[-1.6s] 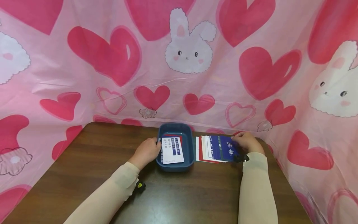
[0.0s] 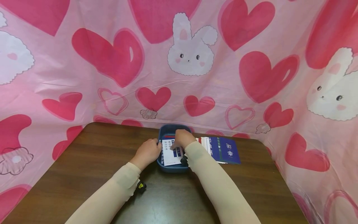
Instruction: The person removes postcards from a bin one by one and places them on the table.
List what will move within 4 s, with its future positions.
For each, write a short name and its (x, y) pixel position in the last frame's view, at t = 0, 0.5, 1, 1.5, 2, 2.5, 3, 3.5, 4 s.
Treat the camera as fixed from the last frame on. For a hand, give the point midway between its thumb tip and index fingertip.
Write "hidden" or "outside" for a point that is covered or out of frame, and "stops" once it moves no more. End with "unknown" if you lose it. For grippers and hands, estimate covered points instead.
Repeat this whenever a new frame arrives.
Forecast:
white postcard with blue text blocks: (172, 152) (175, 147) (184, 136) (213, 132) (232, 141) (233, 148) stops
right hand: (173, 145) (175, 137) (187, 127) (218, 125) (237, 135) (238, 144) (238, 149) (238, 149) (232, 139)

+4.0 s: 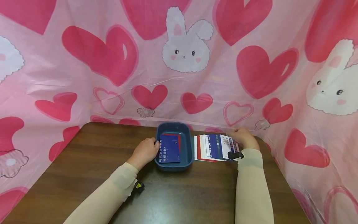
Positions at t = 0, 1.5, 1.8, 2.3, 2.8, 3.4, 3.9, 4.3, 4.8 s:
blue postcard with two lines of white text: (169, 149) (168, 150) (168, 151) (171, 149) (184, 132) (221, 133) (235, 143) (234, 147) (232, 147)
right hand: (230, 136) (170, 141) (171, 141) (174, 134) (190, 121) (226, 123) (242, 136) (240, 141) (239, 144)

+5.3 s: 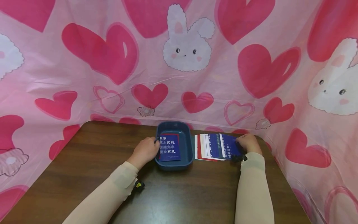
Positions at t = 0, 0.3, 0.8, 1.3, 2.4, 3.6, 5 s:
blue postcard with four lines of white text: (169, 148) (169, 148) (169, 148) (169, 148) (170, 149) (195, 130) (233, 145)
right hand: (239, 144) (233, 135) (210, 126) (175, 132) (171, 140) (197, 123) (241, 139)

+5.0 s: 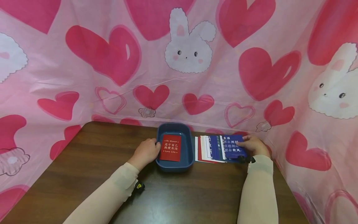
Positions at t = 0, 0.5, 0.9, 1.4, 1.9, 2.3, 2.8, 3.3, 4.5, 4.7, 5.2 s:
red Be Myself Love Life postcard: (171, 147) (171, 147) (171, 147) (171, 147) (171, 147) (171, 147) (170, 149) (170, 150) (200, 131) (214, 132) (237, 140)
right hand: (241, 141) (241, 146) (241, 147) (237, 140) (201, 129) (174, 134) (170, 143) (170, 143) (202, 123) (218, 124) (244, 133)

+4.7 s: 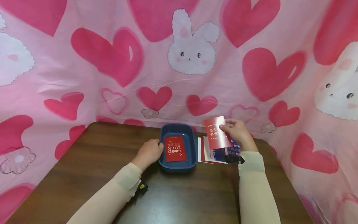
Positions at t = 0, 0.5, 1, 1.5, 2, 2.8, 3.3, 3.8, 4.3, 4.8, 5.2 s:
red Be Myself Love Life postcard: (218, 133) (241, 141) (243, 148) (242, 150) stops
right hand: (222, 125) (248, 134) (249, 143) (248, 145) (246, 148) (240, 138) (193, 132) (173, 140) (172, 144) (173, 145) (178, 141)

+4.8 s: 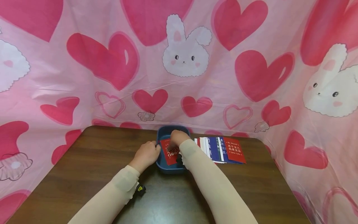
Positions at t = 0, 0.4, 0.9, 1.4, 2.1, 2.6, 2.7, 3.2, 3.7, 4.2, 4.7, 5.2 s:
red GOOD LUCK postcard: (171, 152) (172, 150) (177, 147) (195, 135) (236, 147) (236, 150) stops
red MONEY postcard: hidden hidden (174, 151) (174, 151) (174, 151) (174, 151) (174, 151) (174, 151) (176, 151) (173, 151) (171, 149) (182, 138)
right hand: (169, 148) (175, 143) (177, 135) (199, 124) (243, 139) (244, 146) (243, 147) (217, 130) (174, 141) (170, 146) (175, 143) (181, 129)

